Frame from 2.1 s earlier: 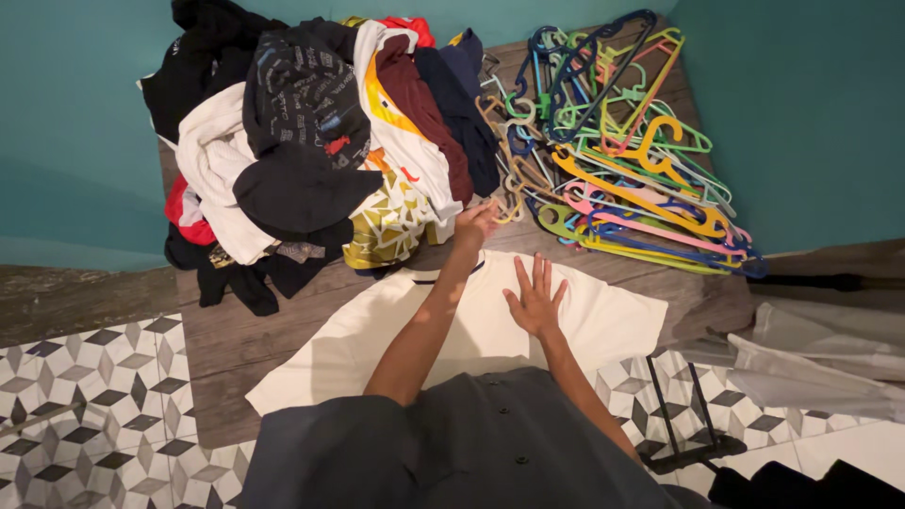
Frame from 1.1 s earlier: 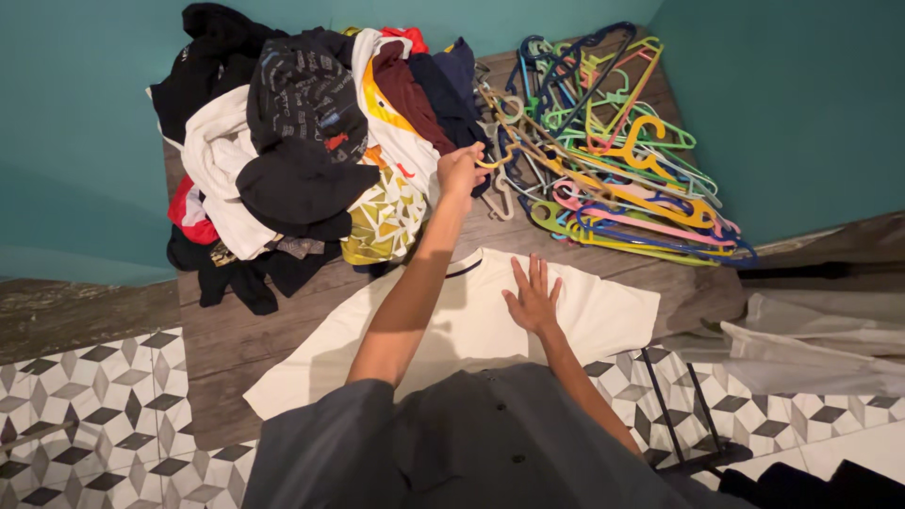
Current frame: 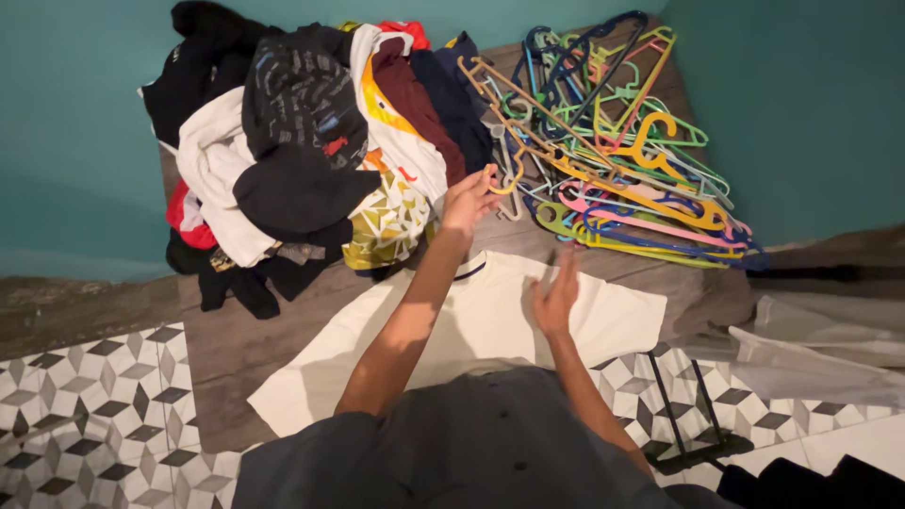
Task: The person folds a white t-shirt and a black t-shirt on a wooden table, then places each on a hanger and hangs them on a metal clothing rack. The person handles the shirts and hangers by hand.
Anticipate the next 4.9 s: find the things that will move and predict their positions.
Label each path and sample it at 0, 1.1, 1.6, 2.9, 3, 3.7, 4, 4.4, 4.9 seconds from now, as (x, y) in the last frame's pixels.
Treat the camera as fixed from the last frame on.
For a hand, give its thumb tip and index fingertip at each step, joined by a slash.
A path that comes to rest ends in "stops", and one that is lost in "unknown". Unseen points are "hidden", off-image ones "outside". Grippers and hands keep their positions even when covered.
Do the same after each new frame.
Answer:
tan hanger with yellow hook: (549, 150) (453, 212) (431, 241) (503, 249) (496, 248) stops
left hand: (486, 176)/(495, 171) (463, 248)/(481, 226) (447, 231)/(463, 213) (391, 265)/(388, 267) (388, 265)/(387, 267) (386, 268)/(381, 265) (385, 269)/(382, 263) (382, 274)/(379, 268) (387, 277)/(387, 270)
right hand: (530, 280)/(564, 251) (501, 243)/(521, 225) (465, 277)/(465, 256) (521, 250)/(520, 241) (517, 248)/(515, 239) (506, 245)/(501, 238) stops

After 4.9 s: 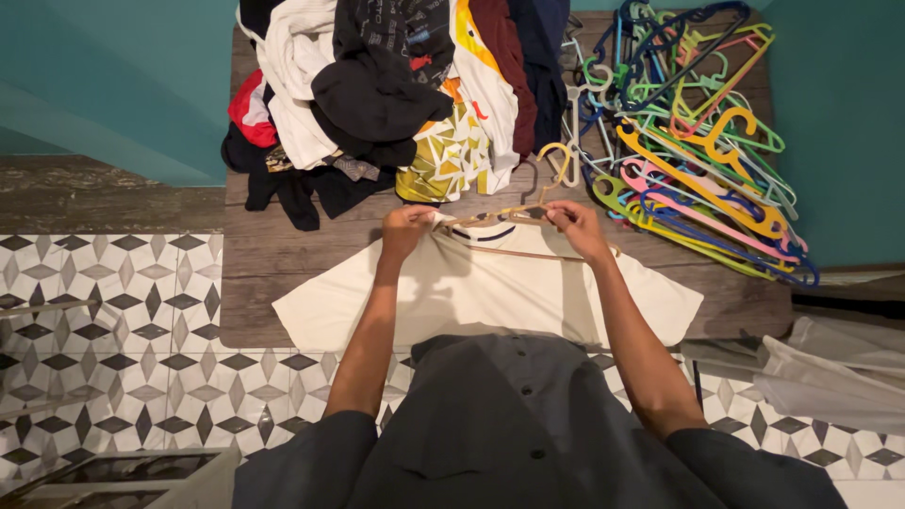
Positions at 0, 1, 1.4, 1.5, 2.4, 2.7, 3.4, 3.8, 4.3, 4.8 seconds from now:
white t-shirt with dark collar trim: (488, 288) (485, 282) (486, 280) (486, 281) (490, 282) (489, 281) (489, 274) (493, 272) (497, 268) (498, 266)
tan hanger with yellow hook: (534, 216) (529, 211) (502, 214) (494, 213) (478, 206) (466, 198) (457, 192) (456, 191) (455, 196) (454, 201)
left hand: (432, 214)/(433, 209) (437, 210)/(431, 213) (451, 198)/(448, 200) (447, 197)/(443, 202) (473, 200)/(473, 198) (460, 194)/(459, 195) (452, 186)/(454, 192) (450, 187)/(452, 193) (447, 195)/(450, 197) (446, 201)/(451, 202)
right hand: (552, 213)/(547, 207) (543, 209)/(539, 204) (517, 214)/(513, 208) (509, 211)/(504, 204) (537, 205)/(534, 198) (560, 233)/(554, 236) (518, 216)/(528, 221) (552, 201)/(548, 212) (569, 192)/(567, 202) (574, 185)/(577, 197)

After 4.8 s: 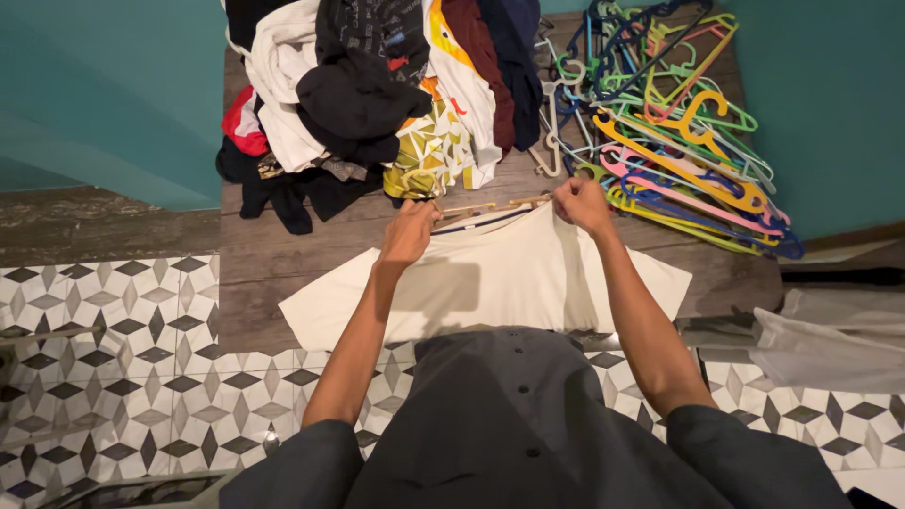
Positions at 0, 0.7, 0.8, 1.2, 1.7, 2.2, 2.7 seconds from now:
white t-shirt with dark collar trim: (488, 276) (498, 273) (498, 272) (499, 272) (501, 249) (517, 240) (545, 207)
tan hanger with yellow hook: (438, 215) (471, 205) (480, 196) (481, 181) (494, 135) (543, 81) outside
left hand: (430, 216)/(436, 216) (467, 194)/(468, 200) (473, 186)/(475, 191) (469, 174)/(472, 178) (485, 124)/(487, 134) (532, 69)/(533, 80) (441, 48)/(436, 41)
right hand: (558, 191)/(561, 202) (536, 190)/(543, 192) (535, 191)/(541, 192) (575, 209)/(584, 206) (644, 167)/(642, 161) (586, 95)/(586, 86) outside

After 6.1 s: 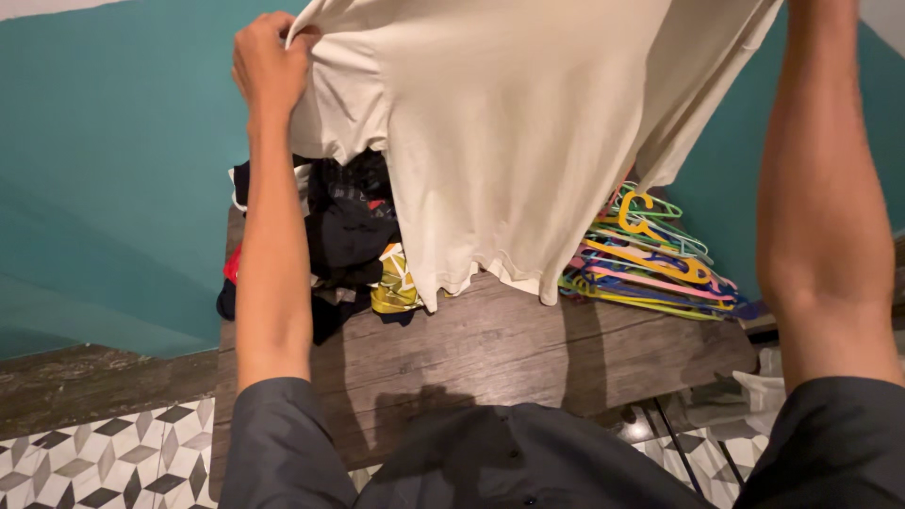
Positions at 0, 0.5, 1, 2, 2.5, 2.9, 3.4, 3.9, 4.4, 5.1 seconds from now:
white t-shirt with dark collar trim: (509, 113) (508, 112) (549, 133) (667, 370) (663, 482) outside outside outside (824, 474) (832, 421)
tan hanger with yellow hook: hidden hidden hidden (874, 310) outside outside outside outside outside outside
left hand: (311, 30)/(303, 25) (316, 54)/(297, 45) (429, 4)/outside (610, 354)/(616, 320) outside outside outside outside outside outside

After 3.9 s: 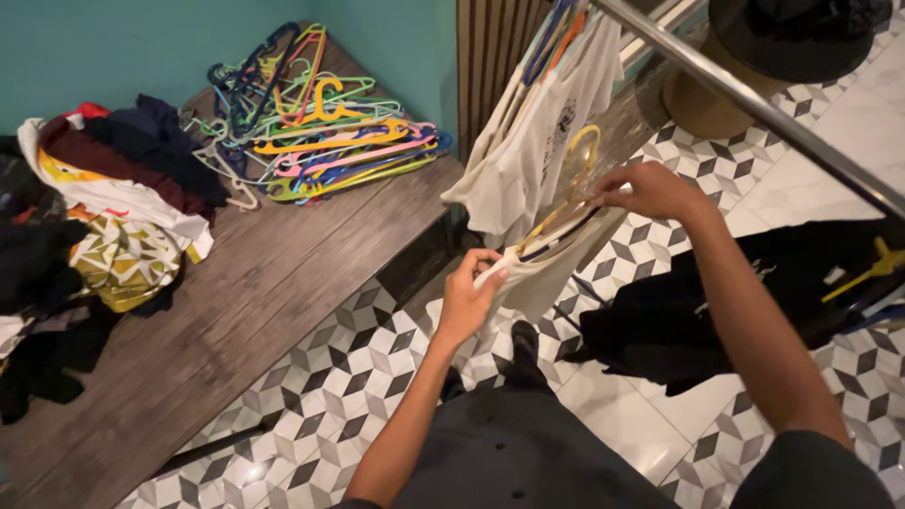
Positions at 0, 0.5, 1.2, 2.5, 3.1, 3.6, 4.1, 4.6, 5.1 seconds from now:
white t-shirt with dark collar trim: (537, 276) (565, 220) (563, 182) (545, 177) (542, 188) (543, 200) stops
tan hanger with yellow hook: (568, 205) (605, 135) (598, 81) (573, 62) (568, 67) (551, 96) hidden hidden hidden
left hand: (504, 273)/(497, 259) (547, 204)/(539, 196) (569, 123)/(559, 118) (514, 176)/(505, 168) (470, 251)/(469, 247) (432, 324)/(431, 315) (318, 395)/(316, 384) (252, 407)/(252, 396) (171, 372)/(173, 363)
right hand: (600, 202)/(597, 193) (665, 27)/(657, 20) (615, 3)/outside (595, 9)/outside (593, 17)/outside (562, 45)/(560, 33) (357, 273)/(348, 263) (268, 358)/(260, 344) (186, 334)/(174, 319)

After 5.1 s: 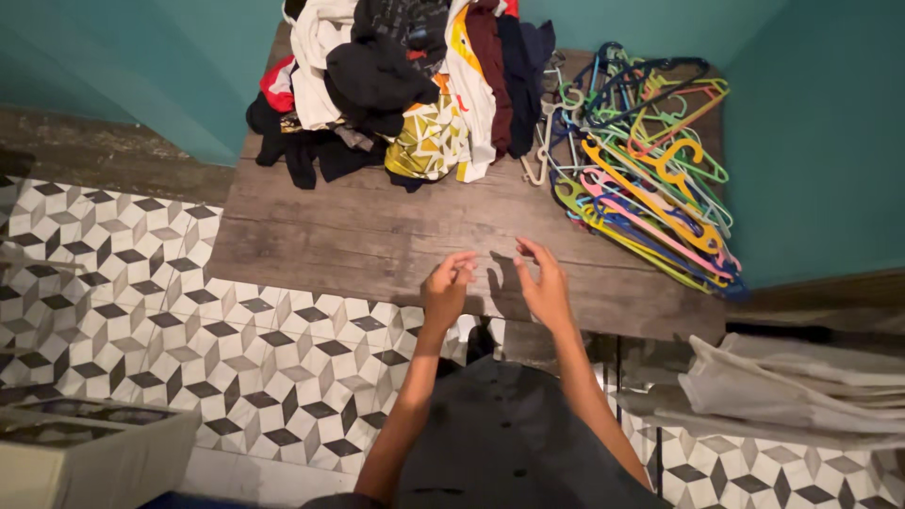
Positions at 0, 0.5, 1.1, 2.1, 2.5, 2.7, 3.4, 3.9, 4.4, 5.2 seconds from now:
black t-shirt with gray print: (393, 40) (393, 40) (393, 40) (442, 8) (452, 109) (465, 153) (522, 225) (541, 241) (538, 249) (514, 283)
left hand: (469, 265)/(471, 254) (437, 182)/(439, 172) (406, 95)/(400, 35) outside outside (352, 28)/(360, 24) (508, 264)/(499, 222) (482, 216)/(482, 210) (454, 166)/(451, 168) (379, 283)/(374, 275)
right hand: (517, 261)/(521, 239) (481, 200)/(485, 182) (461, 171)/(467, 154) (441, 115)/(491, 62) (539, 144)/(544, 131) (570, 153)/(571, 136) (562, 185)/(554, 167) (615, 210)/(614, 204) (656, 215)/(659, 209) (641, 273)/(641, 275)

